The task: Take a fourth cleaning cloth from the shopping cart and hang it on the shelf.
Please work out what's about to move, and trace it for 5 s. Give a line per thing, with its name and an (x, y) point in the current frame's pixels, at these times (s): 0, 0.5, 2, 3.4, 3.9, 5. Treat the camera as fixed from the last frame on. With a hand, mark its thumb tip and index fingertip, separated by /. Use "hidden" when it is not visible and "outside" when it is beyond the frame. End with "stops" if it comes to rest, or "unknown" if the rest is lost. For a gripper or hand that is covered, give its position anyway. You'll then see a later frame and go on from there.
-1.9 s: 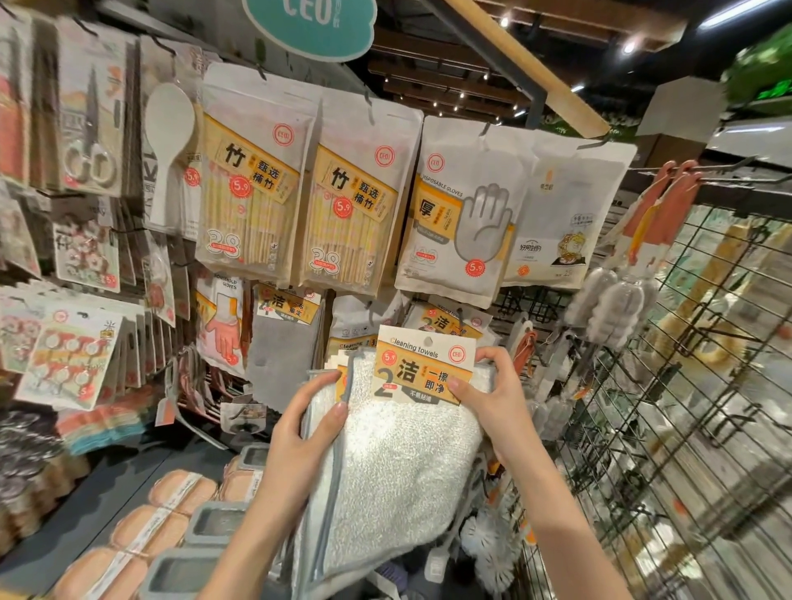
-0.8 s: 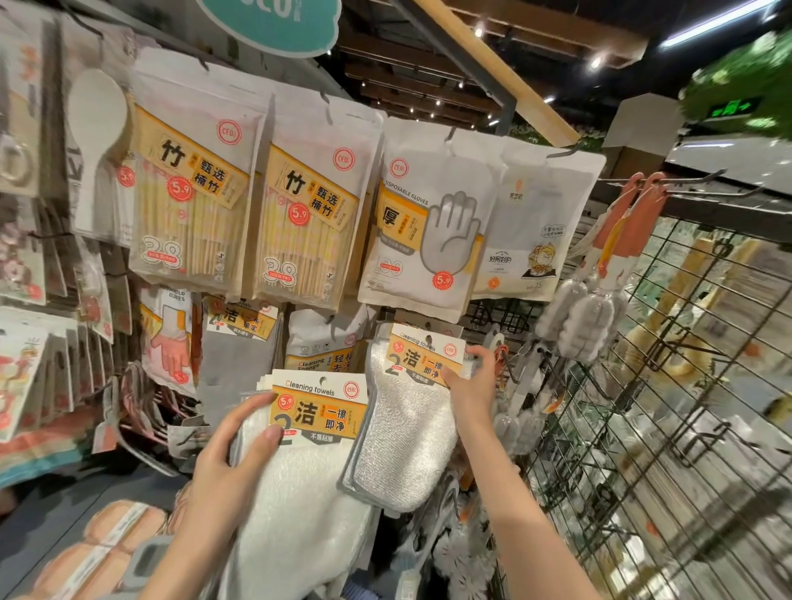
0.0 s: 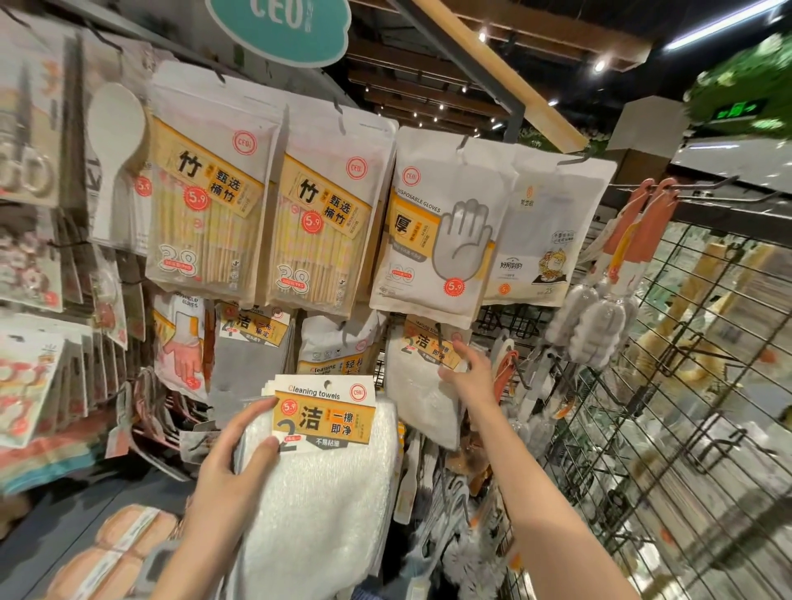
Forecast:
white cleaning cloth with yellow label: (427, 381) (397, 370) (397, 370) hidden hidden hidden
white cleaning cloth with yellow label: (319, 489) (230, 557) (336, 484) (424, 376) (421, 376) (405, 380)
white cleaning cloth with yellow label: hidden hidden (273, 494) (317, 457) (322, 450) (327, 520)
left hand: (275, 440)/(281, 402) (265, 451)/(270, 413) (290, 435)/(288, 421) (290, 408)/(290, 390) (296, 406)/(289, 382) (296, 458)/(269, 405)
right hand: (439, 371)/(451, 343) (365, 393)/(359, 383) (416, 399)/(445, 370) (449, 348)/(460, 333) (443, 361)/(463, 338) (355, 439)/(375, 383)

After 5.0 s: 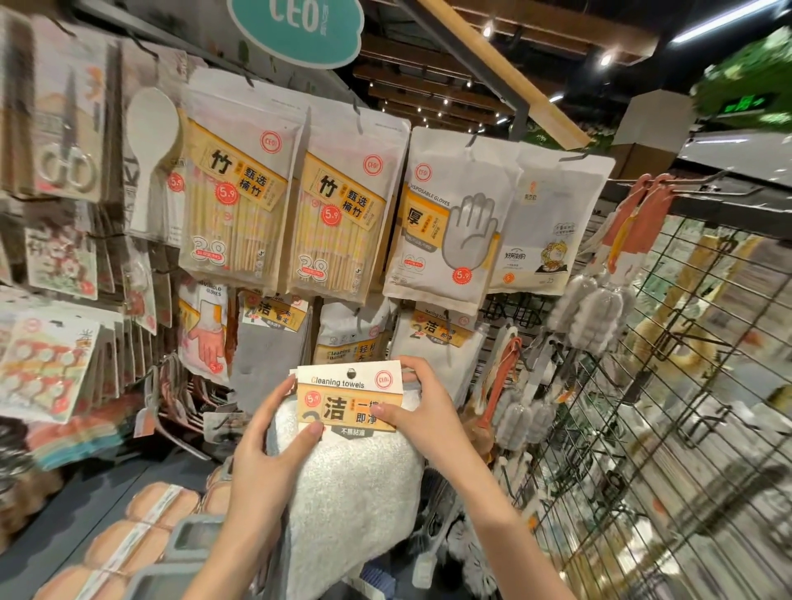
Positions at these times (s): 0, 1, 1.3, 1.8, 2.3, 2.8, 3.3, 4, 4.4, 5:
white cleaning cloth with yellow label: (351, 476) (359, 464) (392, 435) (417, 416) (438, 401) (445, 387) (441, 375) (441, 346) stops
white cleaning cloth with yellow label: hidden hidden (290, 481) (312, 452) (342, 432) (354, 431) (358, 430) (365, 452) (356, 474) (359, 487)
left hand: (324, 422)/(300, 376) (314, 411)/(301, 383) (302, 409)/(287, 377) (304, 400)/(293, 369) (318, 390)/(307, 361) (326, 392)/(317, 366) (321, 390)/(325, 379) (341, 408)/(327, 374) (328, 421)/(302, 384) (323, 429)/(306, 400)
right hand: (374, 409)/(391, 361) (404, 386)/(416, 350) (436, 371)/(452, 339) (454, 364)/(475, 338) (462, 355)/(479, 329) (462, 349)/(476, 326) (462, 337)/(475, 317) (404, 355)/(398, 341) (379, 412)/(397, 359) (395, 418)/(415, 389)

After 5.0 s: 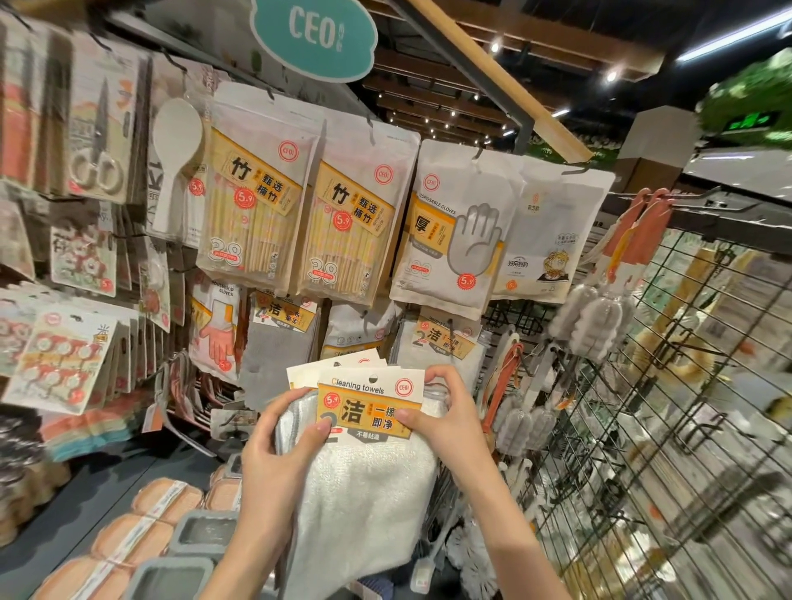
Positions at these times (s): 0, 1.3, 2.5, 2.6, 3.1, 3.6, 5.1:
white cleaning cloth with yellow label: (365, 476) (418, 428) (431, 374) (429, 372) (438, 362) (450, 348) (450, 348)
white cleaning cloth with yellow label: hidden (322, 453) (351, 437) (351, 437) (360, 445) (364, 460) (400, 459)
left hand: (332, 421)/(317, 393) (311, 411)/(304, 396) (331, 403)/(315, 380) (327, 408)/(314, 378) (334, 407)/(307, 369) (335, 424)/(317, 387) (324, 409)/(306, 384)
right hand: (399, 414)/(420, 387) (465, 376)/(479, 357) (450, 366)/(458, 337) (450, 365)/(460, 336) (446, 370)/(449, 356) (405, 382)/(394, 373) (431, 400)/(448, 366)

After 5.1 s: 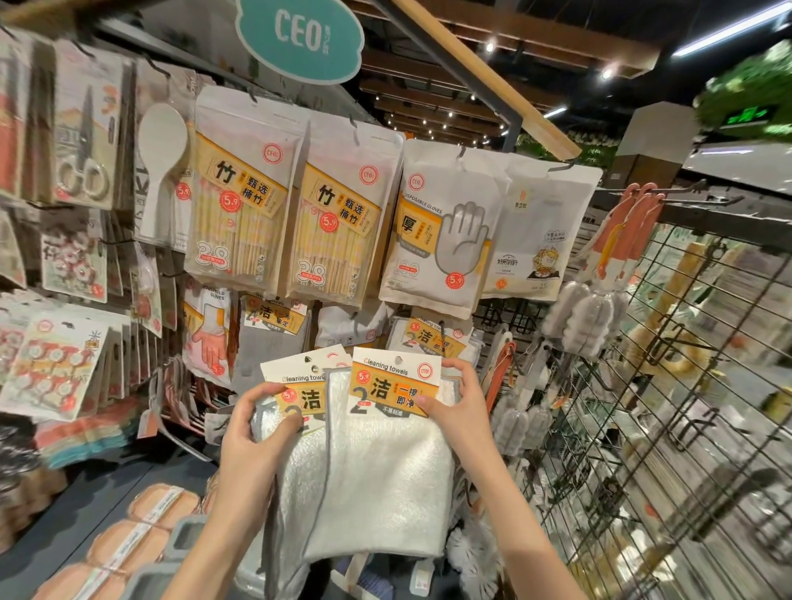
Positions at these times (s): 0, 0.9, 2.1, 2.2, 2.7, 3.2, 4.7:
white cleaning cloth with yellow label: (386, 460) (423, 405) (429, 373) (429, 373) (426, 363) (422, 331) (422, 331)
white cleaning cloth with yellow label: (299, 464) (325, 426) (337, 412) (337, 413) (341, 419) (347, 438) (401, 419)
left hand: (307, 411)/(289, 386) (303, 396)/(295, 367) (310, 388)/(293, 359) (309, 389)/(292, 360) (310, 388)/(291, 358) (322, 399)/(303, 369) (304, 389)/(292, 358)
right hand: (418, 400)/(435, 366) (455, 364)/(473, 343) (450, 361)/(453, 336) (449, 360)/(453, 335) (441, 365)/(449, 341) (387, 373)/(388, 351) (436, 381)/(448, 340)

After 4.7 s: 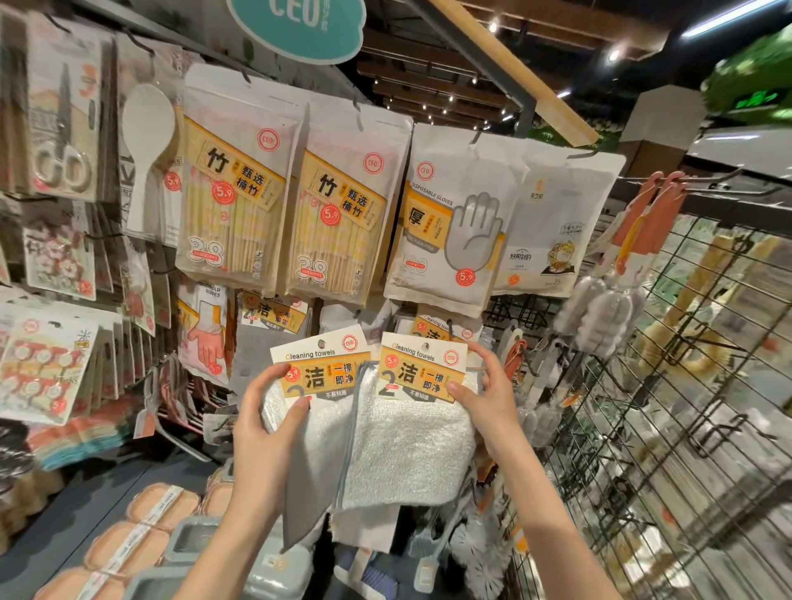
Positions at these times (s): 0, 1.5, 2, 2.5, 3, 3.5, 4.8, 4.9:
white cleaning cloth with yellow label: (411, 429) (436, 387) (440, 370) (455, 324) (455, 324) hidden hidden hidden
white cleaning cloth with yellow label: (317, 430) (337, 407) (356, 412) (390, 415) (435, 405) (438, 387) (459, 384) (459, 384)
left hand: (307, 399)/(293, 365) (312, 387)/(302, 355) (330, 387)/(319, 354) (366, 380)/(359, 345) (424, 369)/(427, 339) (423, 356)/(429, 326) (323, 380)/(320, 352) (260, 405)/(253, 372)
right hand: (446, 386)/(460, 342) (458, 358)/(466, 333) (455, 358)/(461, 339) (411, 374)/(431, 324) (463, 375)/(472, 339) (462, 356)/(470, 328) (337, 376)/(338, 346) (274, 400)/(275, 362)

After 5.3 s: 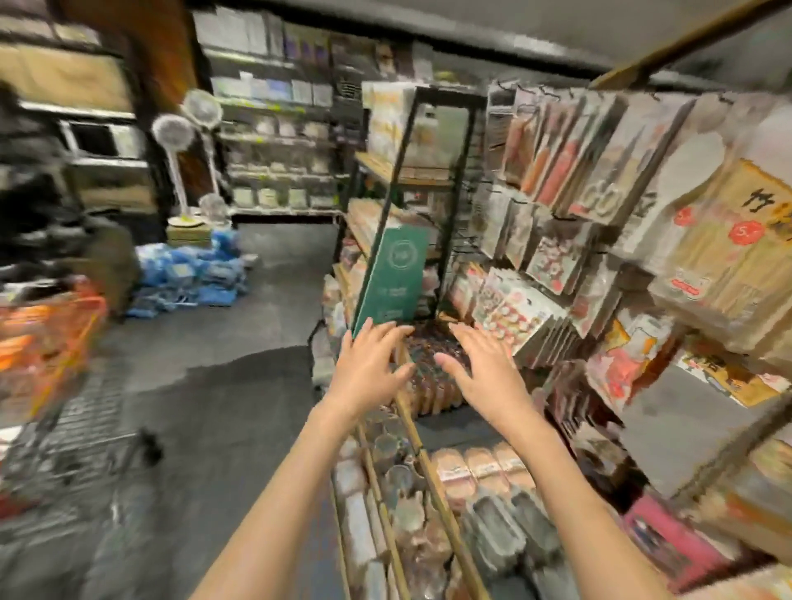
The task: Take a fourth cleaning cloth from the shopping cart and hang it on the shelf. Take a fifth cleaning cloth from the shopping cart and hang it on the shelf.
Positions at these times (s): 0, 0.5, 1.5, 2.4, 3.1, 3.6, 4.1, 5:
left hand: (415, 357)/(413, 321) (157, 314)/(146, 284) (24, 320)/outside outside outside outside outside outside
right hand: (435, 349)/(448, 317) (169, 306)/(186, 277) (44, 280)/(43, 274) outside outside outside outside outside

